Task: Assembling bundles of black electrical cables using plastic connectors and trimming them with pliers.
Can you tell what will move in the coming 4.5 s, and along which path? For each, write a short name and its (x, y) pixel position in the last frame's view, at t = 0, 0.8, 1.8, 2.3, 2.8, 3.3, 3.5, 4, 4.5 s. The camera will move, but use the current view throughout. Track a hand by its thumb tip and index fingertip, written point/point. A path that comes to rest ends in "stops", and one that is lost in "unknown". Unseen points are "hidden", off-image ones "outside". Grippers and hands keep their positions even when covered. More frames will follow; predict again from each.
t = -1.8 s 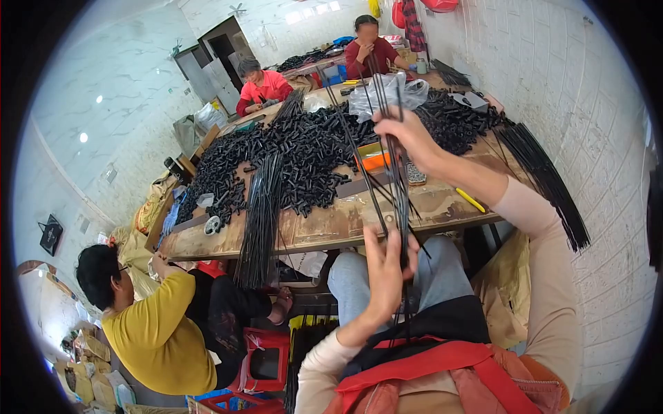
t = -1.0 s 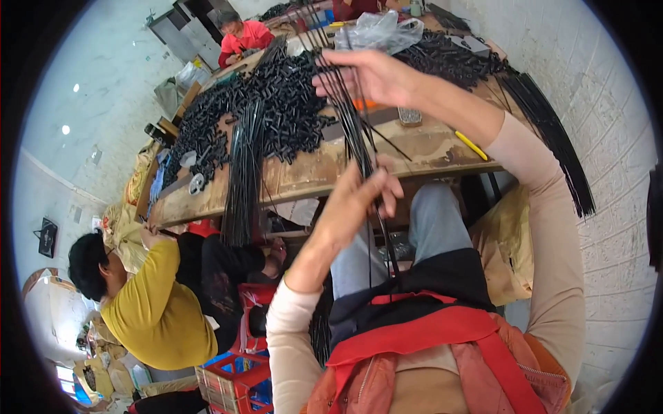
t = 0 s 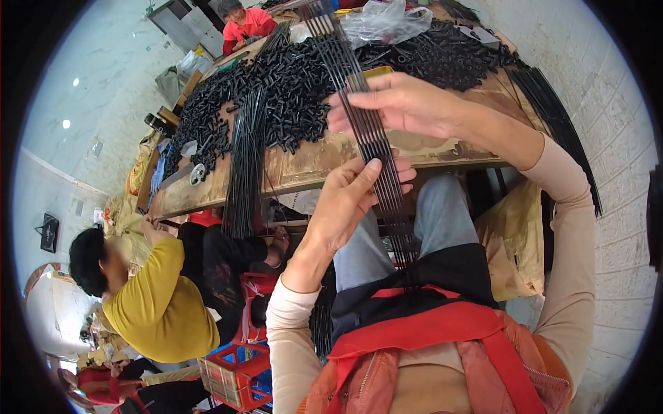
bundle of thin black ribs: (375, 150) (376, 170) (371, 143) (367, 129) (361, 127) (362, 120) (365, 130) (365, 141) (365, 146)
thin silver wire: hidden hidden hidden hidden hidden hidden (359, 79) (368, 110) (366, 109)
left hand: (378, 158)/(396, 155) (342, 111)/(371, 115) (363, 149)/(367, 136) (375, 154)/(379, 137) (377, 165)/(381, 136) (372, 140)/(368, 113) (364, 130)/(364, 112) (358, 121)/(360, 109) (360, 122)/(364, 111)
right hand: (351, 94)/(332, 105) (378, 200)/(370, 199) (377, 173)/(370, 168) (371, 110)/(373, 105) (371, 84)/(371, 83) (368, 69)/(367, 69) (377, 88)/(362, 80) (401, 125)/(369, 108) (396, 115)/(377, 100)

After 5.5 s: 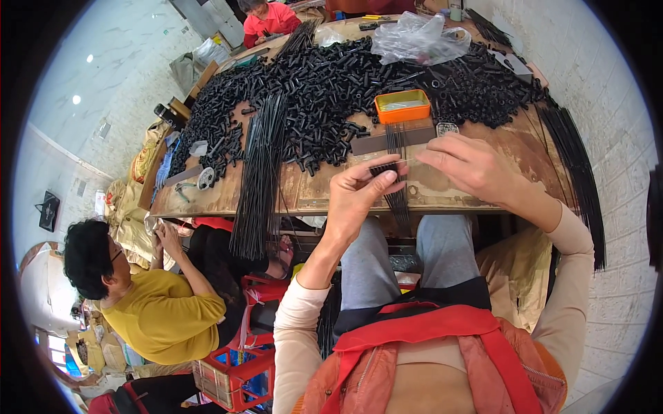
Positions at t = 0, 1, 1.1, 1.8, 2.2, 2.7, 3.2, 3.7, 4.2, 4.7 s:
bundle of thin black ribs: (397, 191) (392, 188) (392, 187) (397, 171) (399, 180) (405, 177) (407, 181) (397, 175) (399, 179) (399, 183)
thin silver wire: (404, 160) (375, 185) (375, 184) (384, 193) (399, 205) (405, 170) (410, 160) (384, 164) (397, 172) (380, 211)
left hand: (393, 174)/(397, 156) (407, 219)/(416, 181) (407, 219)/(417, 181) (408, 216)/(418, 176) (412, 224)/(422, 187) (414, 213)/(422, 176) (413, 214)/(424, 178) (409, 215)/(421, 179) (410, 214)/(420, 176) (410, 220)/(420, 182)
right hand: (440, 167)/(423, 153) (459, 174)/(461, 171) (457, 175)/(459, 172) (412, 107)/(414, 106) (410, 110)/(408, 111) (410, 104)/(411, 103) (403, 87)/(405, 87) (327, 18)/outside (416, 117)/(416, 116) (420, 132)/(406, 126)

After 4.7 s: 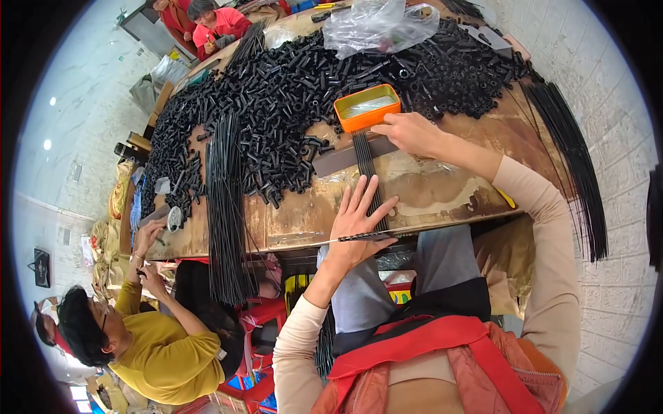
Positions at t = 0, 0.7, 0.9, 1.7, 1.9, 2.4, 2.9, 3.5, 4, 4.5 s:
bundle of thin black ribs: (374, 202) (374, 199) (376, 198) (371, 196) (375, 199) (378, 223) (382, 227) (382, 233) stops
thin silver wire: (357, 236) (359, 232) (365, 227) (372, 223) (376, 226) (384, 301) (388, 298) (391, 328) stops
left hand: (392, 240)/(398, 198) (393, 239)/(398, 197) (393, 238)/(400, 196) (393, 238)/(397, 197) (395, 242)/(401, 198) (387, 234)/(393, 202) (372, 231)/(396, 201) stops
right hand: (392, 135)/(375, 130) (380, 134)/(370, 130) (372, 134)/(370, 130) (366, 126)/(363, 124) (370, 104)/(369, 101) (370, 119)/(363, 117) (389, 133)/(374, 130) (389, 136)/(373, 134) (378, 134)/(371, 131) (381, 131)/(373, 127)

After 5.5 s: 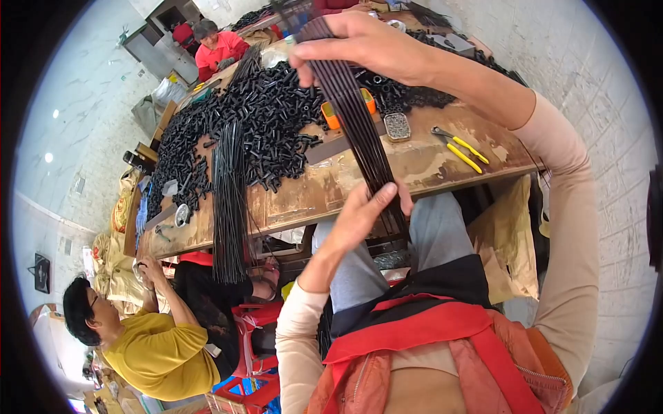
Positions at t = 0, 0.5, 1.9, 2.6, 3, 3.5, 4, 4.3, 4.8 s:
bundle of thin black ribs: (357, 124) (333, 133) (383, 214) (380, 218) (382, 210) (382, 213) (374, 218) (403, 279) (396, 289)
long black plastic connector: hidden hidden hidden hidden (312, 131) (297, 136) (316, 152) (409, 231) (312, 238)
left hand: (388, 179)/(403, 197) (331, 145)/(335, 117) (326, 171)/(327, 166) (330, 100)/(328, 98) (314, 137)/(311, 130) (303, 140)/(300, 140) (333, 161)/(331, 156) (432, 240)/(443, 225) (319, 224)/(319, 217)
right hand: (298, 53)/(299, 72) (351, 138)/(353, 126) (377, 219)/(374, 217) (377, 228)/(373, 227) (377, 221)/(373, 219) (376, 215)/(372, 214) (380, 205)/(364, 213) (387, 239)/(381, 249) (383, 265)/(383, 268)

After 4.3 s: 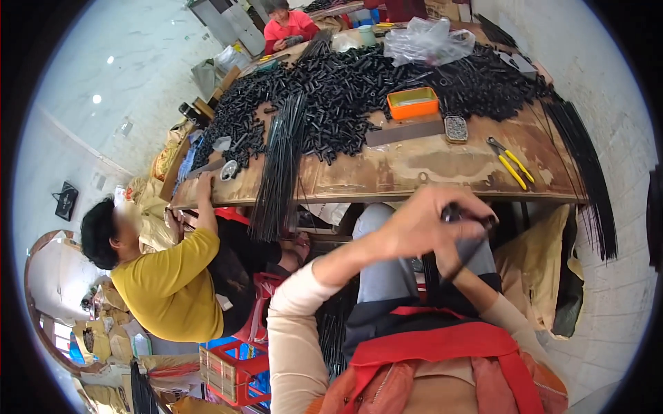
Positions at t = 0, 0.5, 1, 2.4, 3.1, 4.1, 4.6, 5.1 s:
bundle of thin black ribs: (431, 271) (422, 281) (433, 271) (431, 310) stops
short black plastic connector: hidden hidden hidden (368, 205) (385, 224) (391, 223) stops
long black plastic connector: (453, 214) (353, 210) (360, 216) (361, 230) (361, 235) (363, 235) (362, 236) (364, 246)
left hand: (473, 228)/(485, 215) (364, 198)/(364, 191) (368, 206)/(368, 195) (369, 209)/(373, 203) (379, 226)/(385, 221) (388, 229)/(390, 223) (387, 231)/(389, 225) (392, 238)/(393, 226)
right hand: (425, 228)/(416, 237) (416, 253)/(414, 257) (429, 244)/(424, 246) (411, 262)/(406, 262) stops

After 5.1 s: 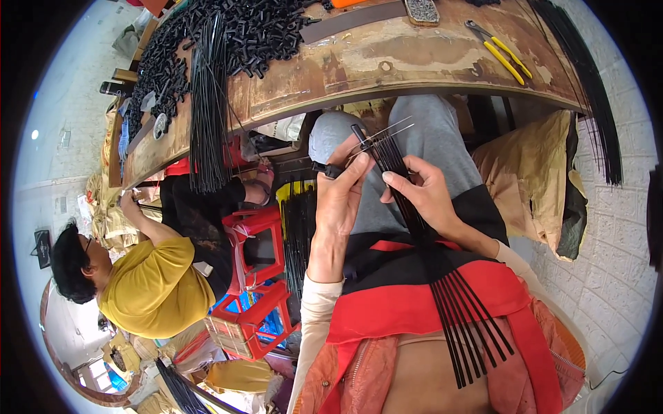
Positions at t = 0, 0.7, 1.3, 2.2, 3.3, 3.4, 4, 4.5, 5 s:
bundle of thin black ribs: (423, 243) (423, 241) (424, 238) (427, 234) (426, 237) (426, 236) (426, 234) (401, 185) (387, 175)
thin silver wire: (386, 129) (381, 129) (385, 131) (396, 128) (391, 127) (391, 127) (390, 126) (389, 110) (369, 112)
thin silver wire: (388, 136) (384, 135) (390, 133) (400, 133) (394, 133) (394, 133) (393, 129) (394, 116) (373, 117)
short black plastic connector: (360, 137) (361, 135) (370, 136) (381, 129) (379, 133) (379, 133) (373, 137) (372, 128) (349, 126)
long black plastic connector: (326, 169) (326, 160) (339, 157) (369, 102) (367, 107) (365, 109) (358, 113) (354, 97) (327, 101)
left hand: (360, 153)/(359, 137) (362, 153)/(362, 134) (366, 152)/(379, 147) (376, 116)/(374, 105) (369, 123)/(368, 103) (368, 128)/(359, 102) (372, 144)/(346, 100) (368, 136)/(360, 113) (343, 134)/(341, 115)
right hand: (387, 176)/(387, 177) (387, 165)/(382, 167) (395, 162)/(387, 164) (404, 160)/(390, 152) (400, 157)/(386, 151) (399, 157)/(385, 152) (395, 159)/(378, 150) (390, 149)/(372, 134) (371, 149)/(366, 140)

